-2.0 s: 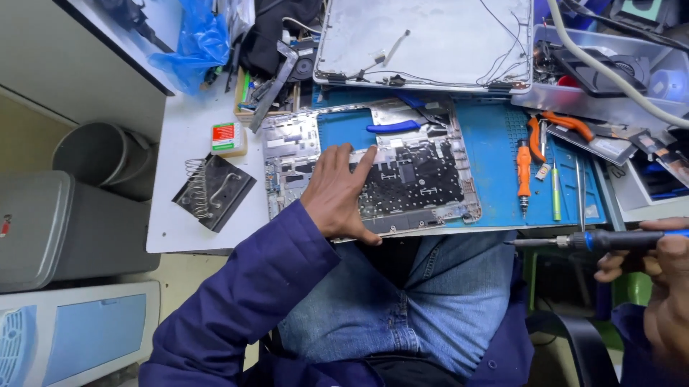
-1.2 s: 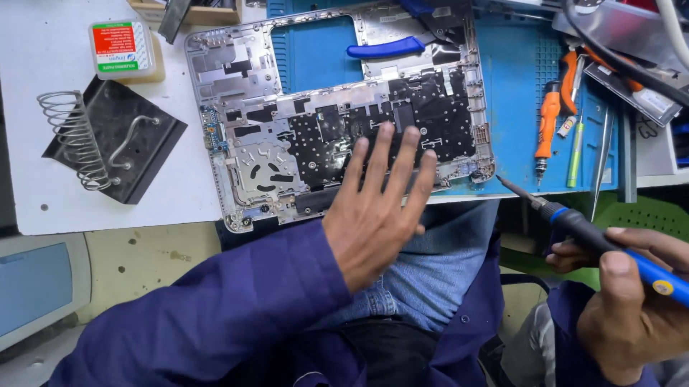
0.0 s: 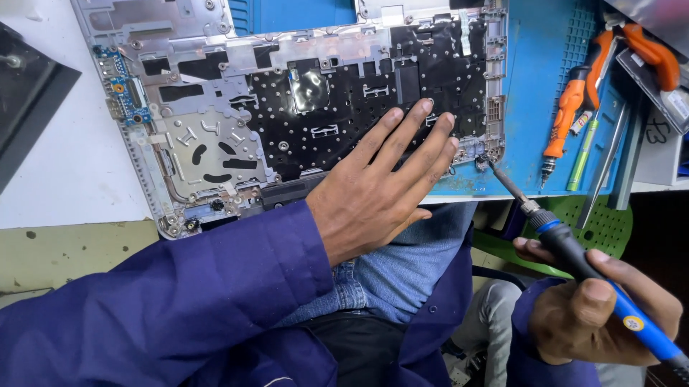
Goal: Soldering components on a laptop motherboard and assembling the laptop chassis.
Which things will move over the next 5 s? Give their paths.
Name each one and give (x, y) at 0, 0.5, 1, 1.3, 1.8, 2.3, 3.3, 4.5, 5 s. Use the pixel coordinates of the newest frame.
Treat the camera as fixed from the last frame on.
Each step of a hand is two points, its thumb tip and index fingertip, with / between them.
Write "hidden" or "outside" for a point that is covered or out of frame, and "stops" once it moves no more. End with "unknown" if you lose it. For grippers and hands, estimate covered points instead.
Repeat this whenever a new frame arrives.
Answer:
blue and black soldering iron: (577, 261) (570, 257) (566, 255) (563, 255) (560, 256) (561, 255) (564, 255) (562, 256) (557, 255)
left hand: (433, 218)/(457, 143) (434, 178)/(455, 139) (426, 164)/(442, 141) stops
right hand: (598, 282)/(611, 265) (583, 274)/(599, 258) (578, 276)/(596, 257) (578, 273)/(592, 257) (575, 278)/(590, 262) (575, 278)/(590, 262) (576, 278)/(594, 261) (575, 279)/(592, 263) (571, 277)/(586, 261)

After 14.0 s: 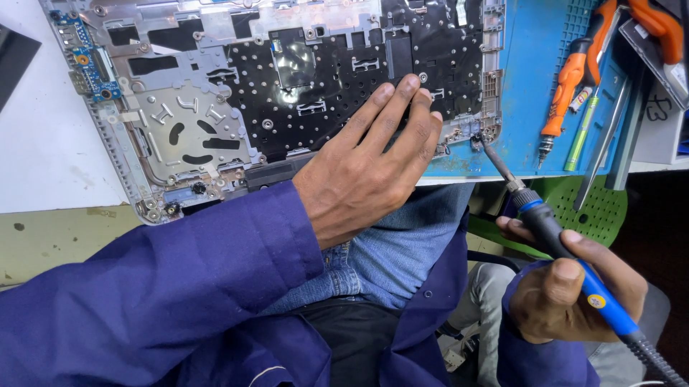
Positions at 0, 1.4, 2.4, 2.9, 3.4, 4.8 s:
right hand: (572, 263)/(584, 246) (561, 263)/(573, 247) (565, 256)/(581, 238) (563, 255)/(578, 238) stops

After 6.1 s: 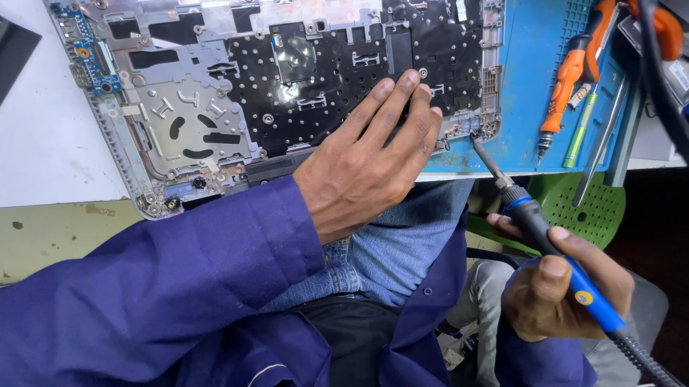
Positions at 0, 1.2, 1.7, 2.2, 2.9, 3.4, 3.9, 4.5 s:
blue and black soldering iron: (540, 235) (535, 230) (536, 230) (538, 232) (552, 232) stops
right hand: (558, 259)/(569, 241) (548, 256)/(557, 238) (549, 257)/(558, 238) (550, 258)/(564, 240) (557, 256)/(580, 231) (568, 254)/(584, 233) (568, 252)/(581, 233) (572, 254)/(589, 236)

